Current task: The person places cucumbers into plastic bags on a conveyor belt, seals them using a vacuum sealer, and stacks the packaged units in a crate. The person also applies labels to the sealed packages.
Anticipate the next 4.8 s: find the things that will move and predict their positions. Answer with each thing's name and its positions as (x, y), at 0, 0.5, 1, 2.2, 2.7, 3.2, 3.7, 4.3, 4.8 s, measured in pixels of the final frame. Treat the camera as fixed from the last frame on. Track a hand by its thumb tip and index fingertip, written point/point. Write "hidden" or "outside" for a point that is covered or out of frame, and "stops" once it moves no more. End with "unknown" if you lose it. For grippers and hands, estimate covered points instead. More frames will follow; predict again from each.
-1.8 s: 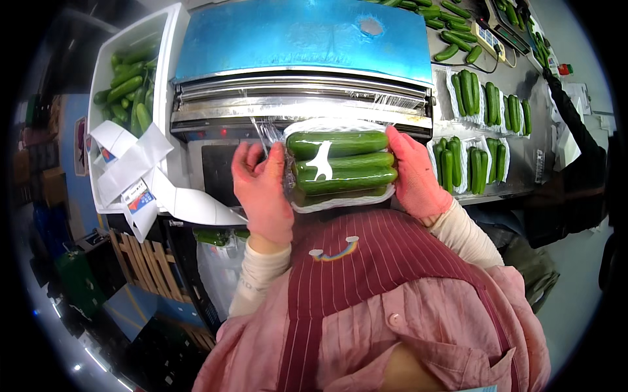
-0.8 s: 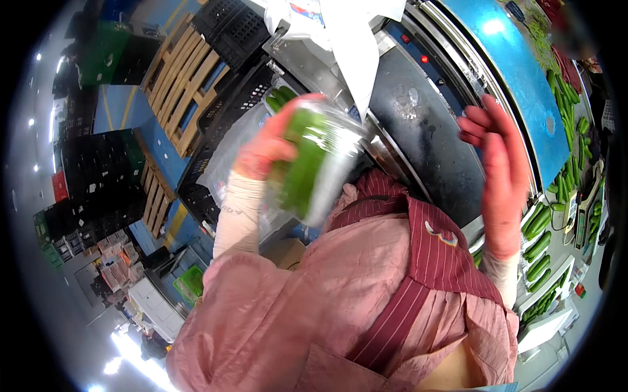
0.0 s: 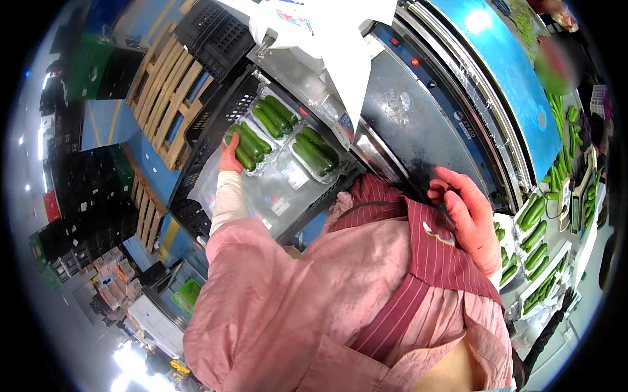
pack of cucumbers on white foam net: (247, 145) (248, 185) stops
pack of cucumbers on white foam net: (494, 236) (494, 236) (494, 236) (463, 231) (521, 226) (473, 64) (481, 62) (478, 70) (495, 78)
left hand: (234, 135)/(230, 132) (239, 135)/(227, 124) (198, 122)/(185, 123) (480, 234)/(483, 208) (543, 225)/(553, 193) (486, 33)/(453, 17) (482, 10)/(470, 11) (488, 42)/(485, 41) (413, 44)/(426, 32)
right hand: (450, 195)/(440, 171) (443, 198)/(440, 174) (501, 249)/(503, 243) (452, 253)/(446, 251) (509, 259)/(503, 262) (500, 95)/(499, 102) (525, 77)/(530, 73) (508, 74)/(506, 75) (532, 174)/(547, 156)

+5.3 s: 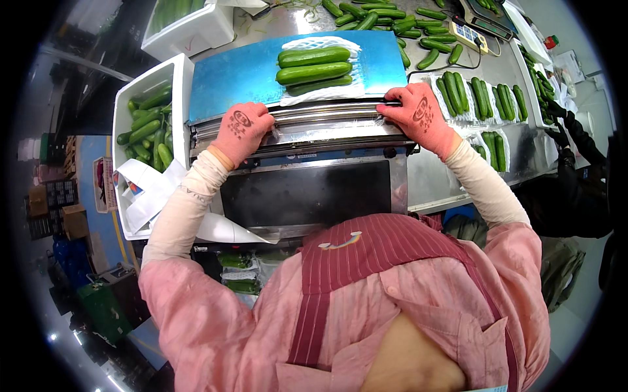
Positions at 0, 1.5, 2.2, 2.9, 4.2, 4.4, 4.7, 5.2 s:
pack of cucumbers on white foam net: (314, 71) (312, 81) (371, 178) (325, 214) (292, 285) (293, 277) (297, 274) (296, 271)
clear plastic wrap film: (324, 129) (311, 100) (293, 139) stops
left hand: (267, 126)/(266, 123) (273, 59)/(278, 58) (349, 129)/(311, 104) (278, 203)/(280, 191) (269, 289)/(280, 280) (269, 284)/(278, 280) (275, 279)/(274, 282) (273, 276)/(274, 279)
right hand: (392, 117)/(385, 108) (362, 58)/(357, 64) (421, 149)/(399, 154) (349, 159)/(344, 170) (330, 217)/(310, 204) stops

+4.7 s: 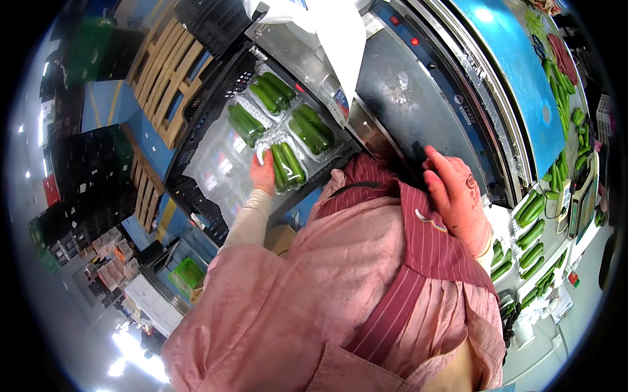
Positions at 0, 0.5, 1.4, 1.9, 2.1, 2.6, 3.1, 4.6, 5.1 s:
pack of cucumbers on white foam net: (494, 257) (494, 257) (494, 257) (494, 257) (494, 257) (489, 231) (484, 225) (508, 77) (498, 66)
left hand: (267, 150)/(258, 150) (268, 145)/(262, 148) (279, 138)/(260, 149) (266, 129)/(250, 136) (262, 117)/(246, 122) (388, 23)/outside (505, 218)/(507, 186) (521, 48)/(498, 35) (510, 44)/(508, 46)
right hand: (430, 177)/(431, 150) (427, 178)/(428, 152) (426, 182)/(432, 157) (434, 198)/(451, 177) (473, 225)/(484, 219) (488, 241)/(493, 246) (482, 253)/(479, 249) (531, 92)/(531, 94) (521, 67)/(525, 69)

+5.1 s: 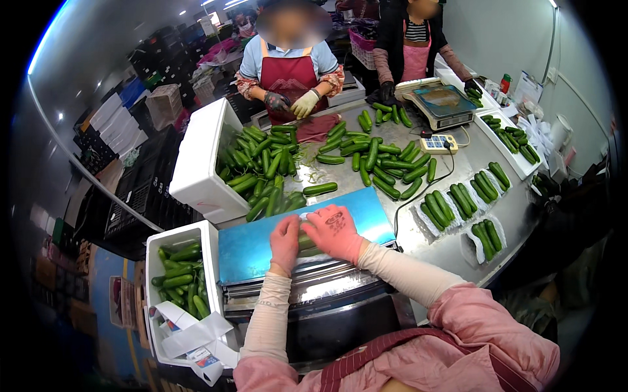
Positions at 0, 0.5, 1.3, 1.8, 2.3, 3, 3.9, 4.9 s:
pack of cucumbers on white foam net: (309, 238) (311, 238) (313, 240) (321, 238) (321, 238) (321, 238) (318, 243) (357, 325)
clear plastic wrap film: (324, 287) (324, 287) (324, 287) (324, 287) (333, 282) (326, 239) (319, 259) (308, 298)
left hand: (295, 220)/(299, 217) (298, 223)/(301, 220) (299, 221)/(301, 220) (275, 271)/(270, 257) (282, 293)/(290, 284) (237, 247)/(241, 234) (278, 227)/(286, 227) (318, 314)/(275, 313)
right hand: (307, 229)/(312, 221) (310, 228)/(316, 226) (312, 229)/(314, 223) (373, 233)/(365, 211) (388, 258)/(371, 258) (402, 220)/(398, 214) (349, 219)/(347, 221) (383, 300)/(377, 293)

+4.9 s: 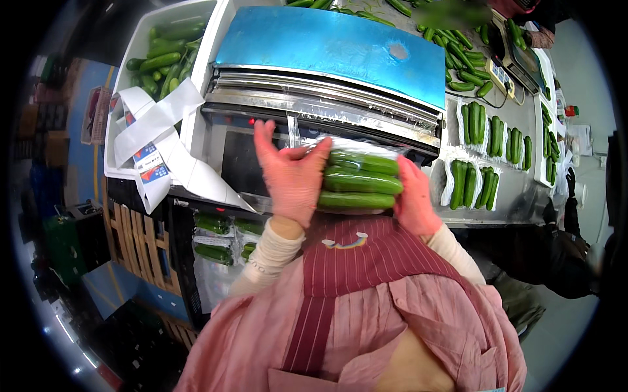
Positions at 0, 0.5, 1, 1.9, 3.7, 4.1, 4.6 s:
pack of cucumbers on white foam net: (358, 179) (330, 203) (331, 215) (358, 262) (221, 303) (232, 316) hidden
left hand: (326, 142)/(269, 120) (285, 182)/(286, 182) (280, 200)/(294, 203) (312, 270)/(315, 254) (221, 293)/(215, 312) (223, 303)/(223, 317) (170, 284)/(164, 283)
right hand: (397, 167)/(391, 155) (367, 165)/(357, 169) (369, 178)/(372, 147) (373, 241)/(357, 226) (288, 252)/(289, 242) (319, 249)/(316, 236) (444, 200)/(440, 201)

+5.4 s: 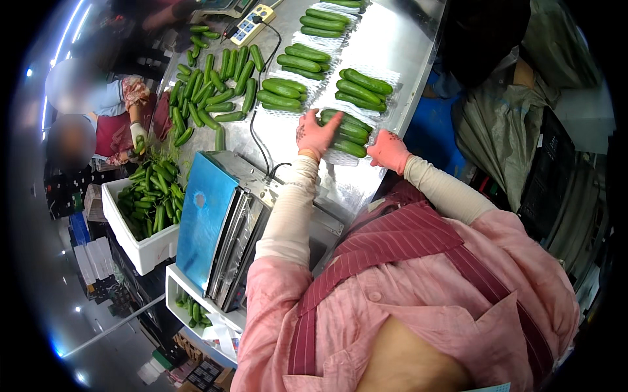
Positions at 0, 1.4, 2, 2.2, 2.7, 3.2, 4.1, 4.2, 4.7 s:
pack of cucumbers on white foam net: (345, 134) (200, 230) (194, 238) (195, 236) (194, 238) (194, 237) (186, 244) (186, 244) (192, 237)
single green cucumber: hidden (197, 221) (196, 221) (196, 220) (170, 236) (186, 236) (198, 229) stops
left hand: (340, 118)/(314, 112) (186, 225)/(194, 235) (191, 239)/(186, 235) (201, 235)/(189, 230) (177, 250)/(179, 242) (195, 251)/(190, 246) (199, 240)/(188, 235) stops
right hand: (369, 148)/(378, 151) (213, 203)/(217, 198) (207, 215)/(204, 202) (215, 223)/(204, 205) (222, 219)/(204, 214) (220, 222)/(208, 212) (204, 227)/(185, 219) (202, 234)/(181, 228) (194, 215)/(189, 214)

